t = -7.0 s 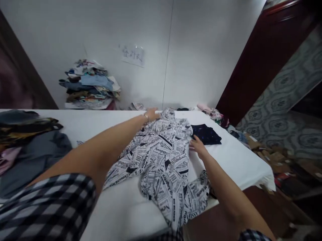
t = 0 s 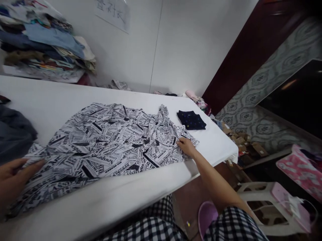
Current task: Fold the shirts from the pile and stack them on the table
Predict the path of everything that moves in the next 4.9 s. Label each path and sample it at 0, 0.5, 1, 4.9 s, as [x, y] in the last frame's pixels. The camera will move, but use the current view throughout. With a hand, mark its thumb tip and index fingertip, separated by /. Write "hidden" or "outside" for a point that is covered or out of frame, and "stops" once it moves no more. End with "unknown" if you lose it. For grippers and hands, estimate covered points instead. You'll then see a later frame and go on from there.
black and white newspaper-print shirt: [116, 142] [109, 141] [113, 131] hidden
right hand: [177, 142]/[181, 145] [176, 129]/[176, 130] [193, 137]/[193, 138] [199, 137]/[196, 135]

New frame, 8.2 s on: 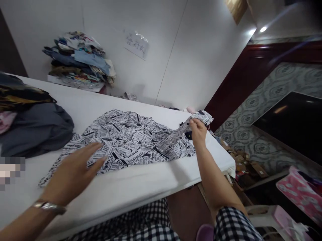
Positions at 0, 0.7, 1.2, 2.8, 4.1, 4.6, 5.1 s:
black and white newspaper-print shirt: [128, 142] [128, 144] [133, 136] [135, 142] [135, 145] [135, 145] [130, 151]
left hand: [105, 158]/[103, 146] [146, 154]/[152, 151] [148, 138]/[154, 139] [89, 149]/[87, 143] [115, 158]/[116, 148] [111, 134]/[110, 131] [113, 122]/[111, 121]
right hand: [191, 121]/[190, 120] [166, 174]/[160, 173] [174, 139]/[170, 138] [184, 151]/[179, 151] [165, 152]/[162, 144] [161, 142]/[158, 137] [140, 123]/[140, 123]

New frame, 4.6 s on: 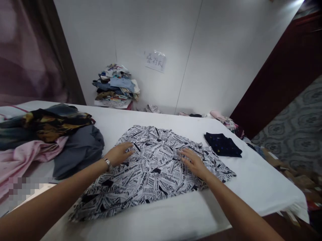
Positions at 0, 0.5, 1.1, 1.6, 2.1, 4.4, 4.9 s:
black and white newspaper-print shirt: [153, 167] [151, 169] [151, 167] [157, 167] [151, 163] [153, 173] [154, 177]
left hand: [134, 151]/[133, 146] [136, 136]/[135, 135] [141, 130]/[140, 127] [138, 134]/[143, 132] [132, 125]/[134, 123] unknown
right hand: [183, 160]/[179, 153] [161, 136]/[161, 136] [177, 151]/[174, 151] [176, 151]/[171, 153] [208, 122]/[208, 121] [207, 154]/[206, 150] [222, 196]/[218, 191]

